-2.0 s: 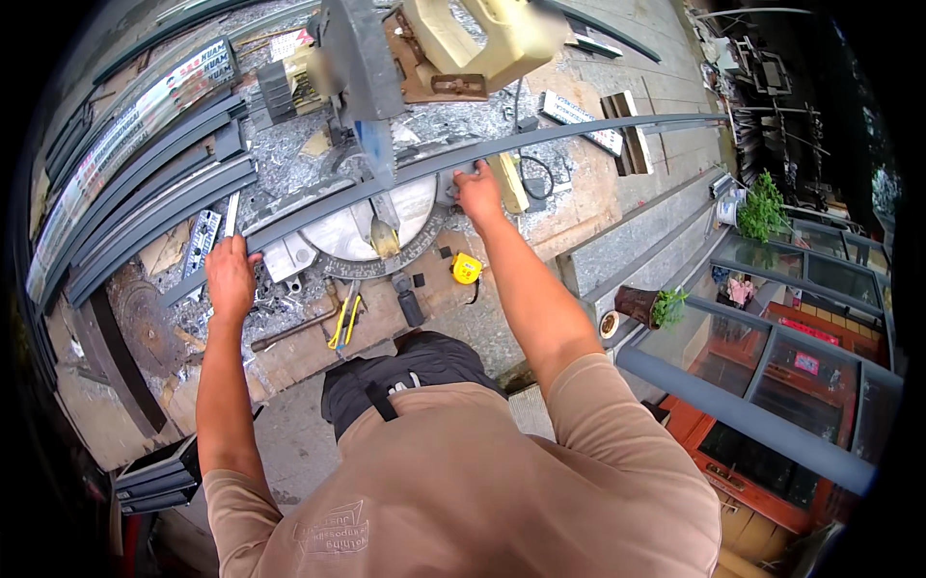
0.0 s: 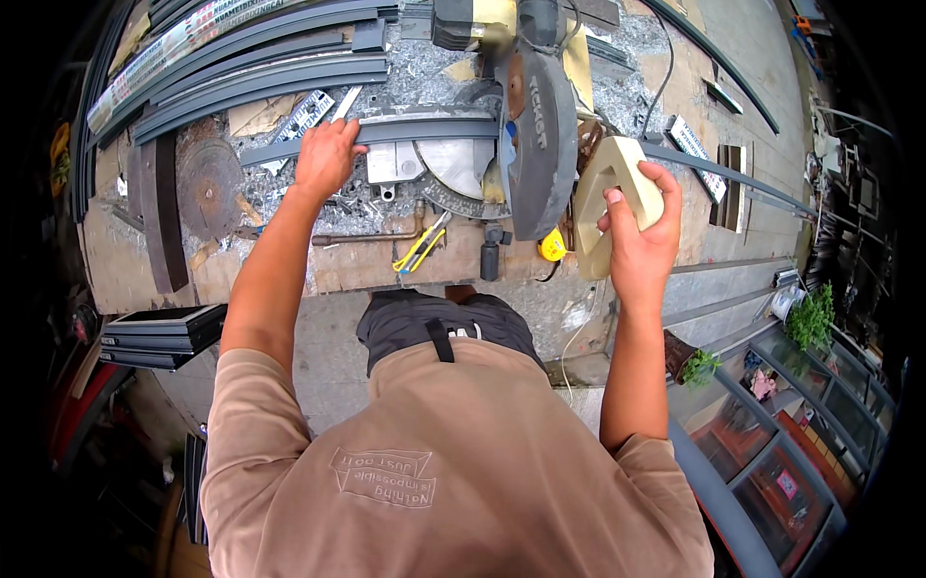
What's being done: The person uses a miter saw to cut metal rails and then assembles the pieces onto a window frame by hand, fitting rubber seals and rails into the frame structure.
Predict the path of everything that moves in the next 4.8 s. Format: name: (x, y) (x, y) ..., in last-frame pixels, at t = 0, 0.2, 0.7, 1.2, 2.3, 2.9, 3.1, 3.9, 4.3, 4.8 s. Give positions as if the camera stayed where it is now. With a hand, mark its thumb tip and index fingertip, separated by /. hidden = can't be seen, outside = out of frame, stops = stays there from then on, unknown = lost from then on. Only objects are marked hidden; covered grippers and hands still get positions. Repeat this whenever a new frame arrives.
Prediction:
right hand: (615, 195)/(639, 169) (616, 196)/(639, 170) (614, 197)/(638, 170) (614, 197)/(638, 172) (615, 197)/(637, 172) (619, 190)/(640, 164) (625, 179)/(646, 154) (615, 192)/(637, 167) stops

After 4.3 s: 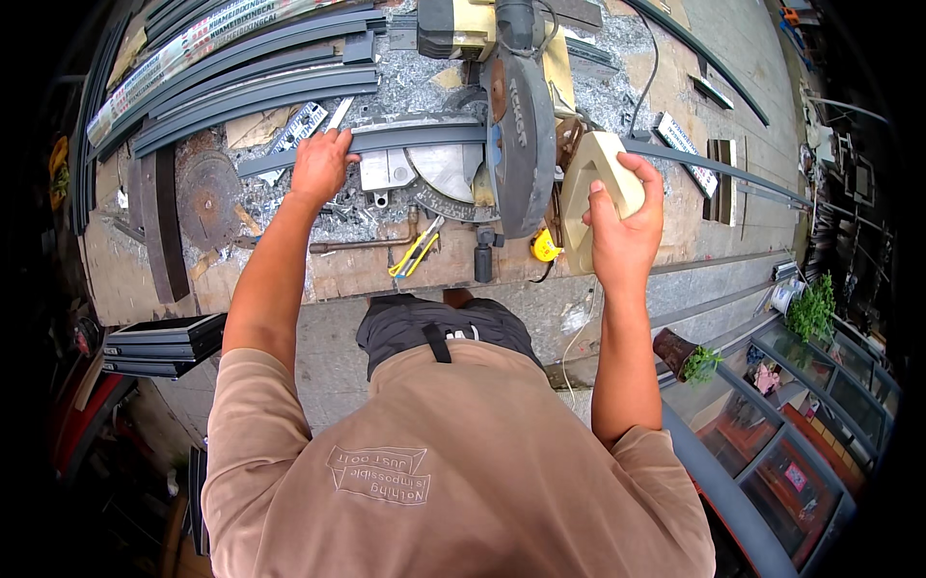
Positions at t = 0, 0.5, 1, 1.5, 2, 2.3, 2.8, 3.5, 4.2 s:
miter saw head with cream handle: (530, 127) (530, 128) (529, 128) (530, 137) (529, 123) (525, 125) (544, 84) (537, 45) (532, 36)
long gray metal rail: (567, 139) (567, 139) (566, 138) (574, 141) (622, 142) (793, 267) stops
short gray metal rail: hidden hidden hidden hidden hidden hidden (375, 136) (319, 207) (304, 282)
short gray metal rail: hidden hidden hidden hidden hidden hidden (373, 128) (313, 203) (298, 280)
left hand: (358, 154)/(347, 140) (358, 153)/(347, 139) (358, 154)/(348, 140) (356, 153)/(345, 139) (342, 153)/(333, 143) (340, 152)/(330, 143) (343, 166)/(337, 151) (295, 251)/(283, 235) (299, 327)/(286, 319)
right hand: (598, 188)/(619, 163) (598, 189)/(618, 166) (597, 190)/(617, 167) (591, 198)/(612, 176) (565, 216)/(589, 194) (556, 220)/(582, 199) (595, 129)/(622, 108) (591, 29)/(625, 3) unknown

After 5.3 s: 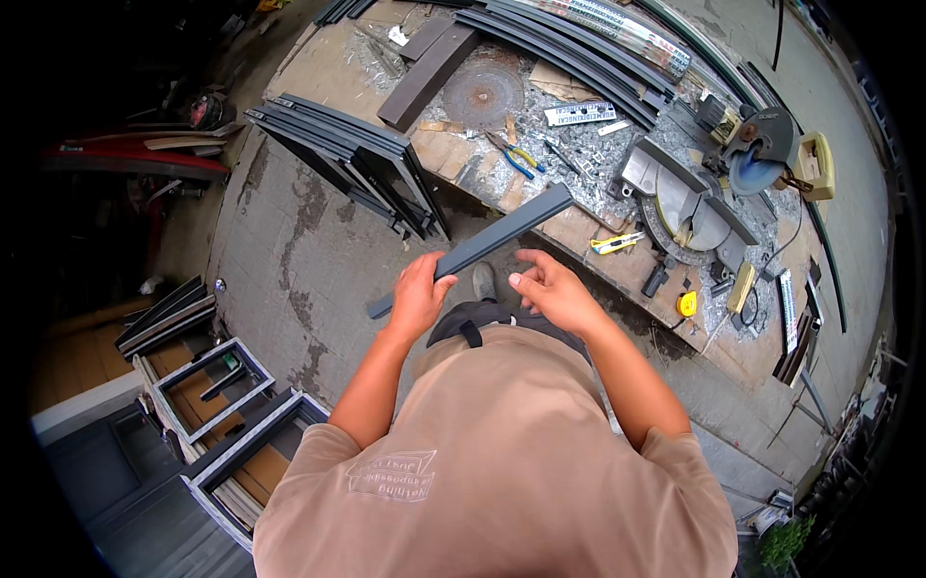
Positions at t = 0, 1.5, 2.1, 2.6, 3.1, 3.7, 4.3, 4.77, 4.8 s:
short gray metal rail: (472, 253) (323, 268) (280, 269) (259, 261) (265, 250) (271, 219) (321, 149) stops
short gray metal rail: (469, 247) (321, 262) (279, 265) (259, 256) (265, 245) (248, 203) (192, 202) (202, 210) (203, 213)
left hand: (453, 278)/(440, 256) (328, 268)/(321, 258) (280, 269)/(276, 265) (256, 267)/(255, 257) (259, 254)/(259, 247) (234, 212)/(239, 202) (195, 208)/(197, 212) (202, 220)/(204, 224) (202, 221)/(204, 224)
right hand: (511, 281)/(518, 261) (379, 236)/(368, 243) (317, 237)/(314, 247) (291, 251)/(290, 250) (297, 244)/(298, 243) (279, 215)/(285, 214) (337, 157)/(339, 154) (335, 149)/(336, 148) (335, 149)/(336, 148)

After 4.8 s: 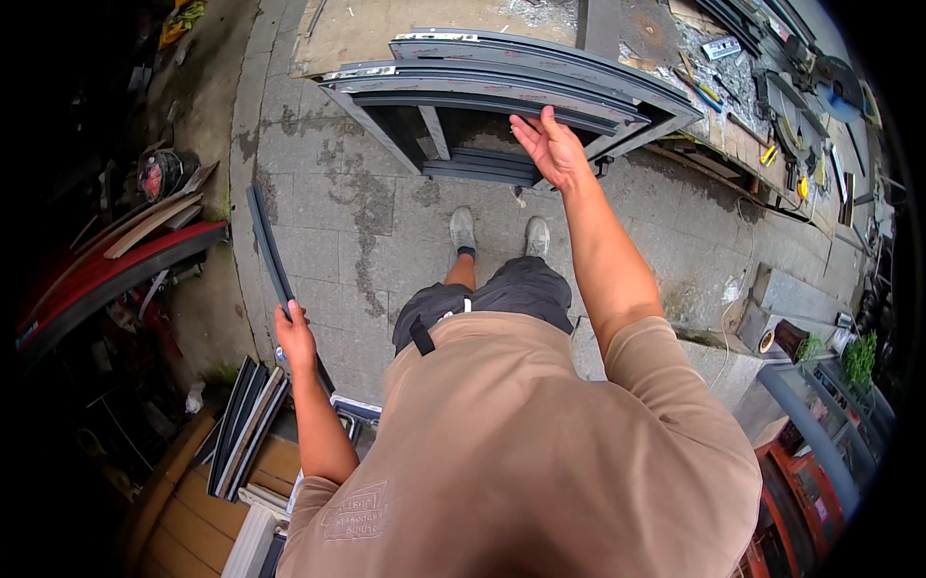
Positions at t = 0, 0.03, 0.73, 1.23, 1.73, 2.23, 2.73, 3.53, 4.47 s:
short gray metal rail: (492, 104) (489, 105) (487, 115) (438, 216) (372, 223) (383, 228) (306, 215) (297, 317) (311, 344)
short gray metal rail: (281, 286) (282, 289) (290, 281) (457, 249) (405, 234) (427, 222) (454, 195) (484, 102) (479, 98)
left hand: (293, 301)/(293, 303) (293, 302)/(292, 304) (302, 290)/(302, 293) (425, 275)/(415, 260) (399, 266)/(383, 256) (408, 273)/(389, 259) (341, 263)/(321, 241) (323, 324)/(313, 311) (332, 349)/(326, 337)
right hand: (549, 107)/(528, 106) (548, 106)/(526, 105) (539, 117)/(521, 116) (470, 192)/(454, 192) (437, 238)/(430, 233) (434, 201)/(431, 208) (479, 172)/(478, 184) (524, 100)/(518, 98) (526, 99)/(522, 92)

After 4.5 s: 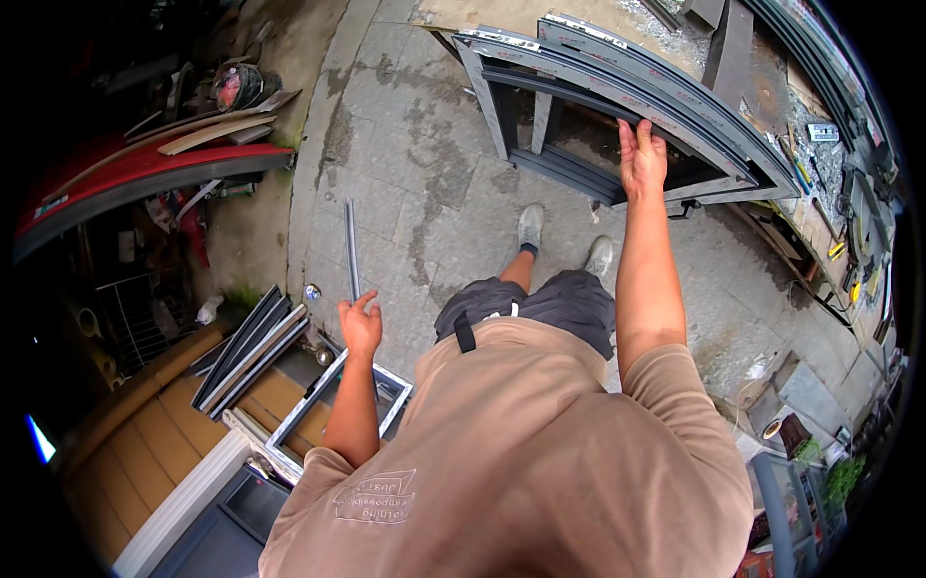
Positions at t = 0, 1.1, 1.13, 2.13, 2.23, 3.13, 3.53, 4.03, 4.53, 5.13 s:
short gray metal rail: (356, 296) (365, 294) (363, 293) (375, 296) (374, 295) (373, 280) (374, 267) (375, 222) (485, 105) (502, 88)
left hand: (375, 307)/(373, 294) (380, 304)/(379, 292) (380, 304)/(379, 292) (391, 304)/(391, 292) (392, 304)/(391, 291) (381, 290)/(386, 276) (381, 278)/(366, 245) (396, 232)/(388, 237) (506, 95)/(500, 89) (495, 61)/(504, 59)

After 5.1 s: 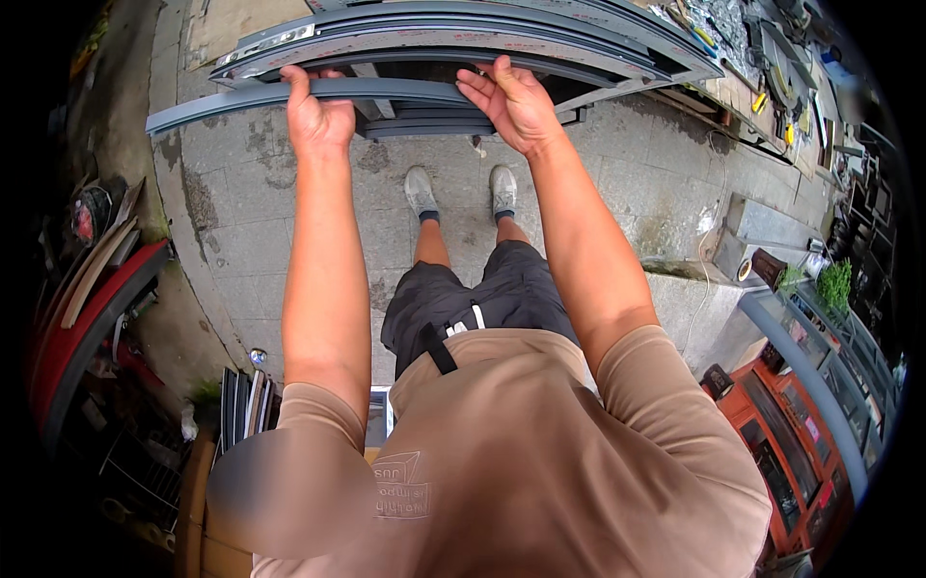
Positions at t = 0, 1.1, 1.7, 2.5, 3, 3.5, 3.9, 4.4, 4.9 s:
short gray metal rail: (456, 55) (461, 56) (449, 56) (417, 56) (420, 51) (428, 50) (427, 52) (451, 53) (453, 52)
left hand: (283, 66)/(295, 56) (278, 66)/(292, 55) (280, 71)/(295, 57) (302, 64)/(308, 60) (309, 56)/(313, 53) (304, 58)/(311, 52) (296, 62)/(307, 56) (277, 70)/(288, 58) (274, 67)/(286, 57)
right hand: (505, 56)/(482, 61) (603, 45)/(552, 35) (583, 33)/(558, 32) (594, 30)/(571, 26) (599, 31)/(582, 26) (594, 29)/(577, 28) (594, 30)/(573, 27) (602, 48)/(549, 33) (601, 44)/(545, 36)

